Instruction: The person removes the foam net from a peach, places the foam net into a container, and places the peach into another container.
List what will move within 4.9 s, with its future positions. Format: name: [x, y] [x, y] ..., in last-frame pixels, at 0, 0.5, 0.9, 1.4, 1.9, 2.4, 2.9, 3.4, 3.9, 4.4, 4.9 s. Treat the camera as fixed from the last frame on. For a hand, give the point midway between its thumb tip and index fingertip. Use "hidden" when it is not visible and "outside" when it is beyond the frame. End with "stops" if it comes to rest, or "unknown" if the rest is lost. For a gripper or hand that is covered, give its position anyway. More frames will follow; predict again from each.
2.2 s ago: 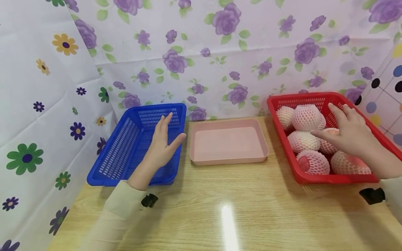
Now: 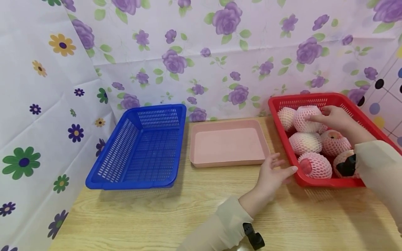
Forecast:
yellow-pink peach: [307, 119] [307, 119] [305, 118] [307, 117] [312, 114] [314, 112] [317, 113] [315, 120] [307, 132] [287, 141] [274, 149]
white foam net: [307, 119] [307, 118] [305, 117] [307, 116] [312, 113] [314, 112] [317, 113] [316, 120] [308, 132] [289, 141] [276, 149]
left hand: [284, 159] [292, 161] [292, 161] [291, 161] [292, 162] [292, 162] [292, 163] [292, 163] [278, 155] [270, 135] [260, 144]
right hand: [309, 113] [302, 118] [302, 115] [303, 114] [307, 112] [307, 110] [310, 109] [308, 118] [301, 127] [282, 138] [268, 146]

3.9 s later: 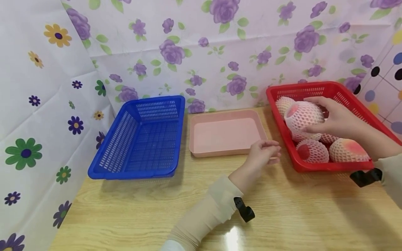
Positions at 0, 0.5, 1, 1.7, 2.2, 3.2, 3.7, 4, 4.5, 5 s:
yellow-pink peach: [304, 120] [285, 130] [271, 137] [249, 154] [243, 173] [236, 186] [237, 192] stops
white foam net: [305, 120] [287, 130] [273, 137] [250, 154] [244, 173] [237, 186] [238, 192] stops
left hand: [275, 144] [268, 124] [258, 134] [237, 151] [231, 167] [226, 177] [221, 173] [218, 171] [219, 181] [225, 184]
right hand: [298, 116] [280, 127] [266, 135] [249, 152] [242, 170] [236, 181] [239, 182] [242, 185] [240, 188] [238, 187]

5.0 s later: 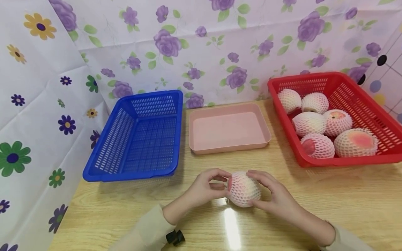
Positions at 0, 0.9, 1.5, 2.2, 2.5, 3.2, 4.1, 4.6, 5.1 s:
yellow-pink peach: [243, 189] [244, 185] [245, 185] [247, 178] [246, 178] [243, 178] [237, 178] stops
white foam net: [244, 189] [245, 185] [247, 185] [248, 178] [248, 178] [247, 178] stops
left hand: [228, 183] [231, 180] [235, 181] [231, 173] [230, 173] [230, 174] [231, 175] [231, 172] [229, 172]
right hand: [243, 186] [242, 184] [244, 184] [246, 176] [246, 176] [248, 177] [250, 179] [252, 180] [255, 179]

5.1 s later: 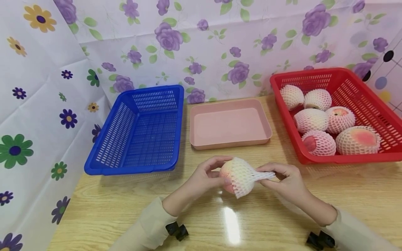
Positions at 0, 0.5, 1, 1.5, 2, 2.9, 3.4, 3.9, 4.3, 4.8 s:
yellow-pink peach: [236, 176] [235, 176] [226, 175] [224, 173] [219, 171] [175, 114] [155, 86] [147, 85] [144, 97] [148, 113]
white foam net: [245, 177] [245, 177] [257, 174] [258, 173] [260, 165] [252, 123] [230, 105] [221, 100] [209, 106] [207, 114]
left hand: [229, 169] [226, 168] [219, 166] [218, 166] [213, 164] [169, 110] [150, 84] [141, 84] [139, 95] [143, 110]
right hand: [255, 175] [256, 174] [263, 169] [257, 163] [259, 158] [253, 112] [236, 99] [227, 97] [216, 105] [215, 110]

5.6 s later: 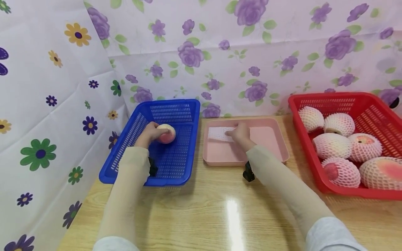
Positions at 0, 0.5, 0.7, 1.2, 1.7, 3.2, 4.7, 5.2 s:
left hand: [162, 129] [162, 116] [166, 113] [183, 103] [212, 111] [281, 125] [307, 144] [307, 144]
right hand: [227, 129] [231, 119] [233, 115] [251, 103] [278, 101] [371, 142] unknown

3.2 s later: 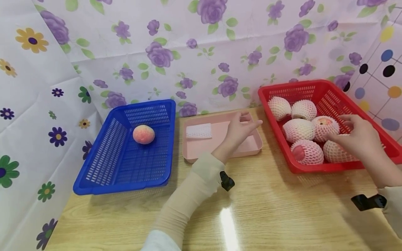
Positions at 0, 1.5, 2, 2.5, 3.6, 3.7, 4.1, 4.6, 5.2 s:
large oval fruit in foam net: [340, 151] hidden hidden [340, 147] [343, 140] [344, 139] [347, 138] [341, 132] [321, 132]
left hand: [251, 117] [275, 132] [276, 132] [276, 132] [276, 131] [275, 131] [275, 131] [274, 126] [287, 133]

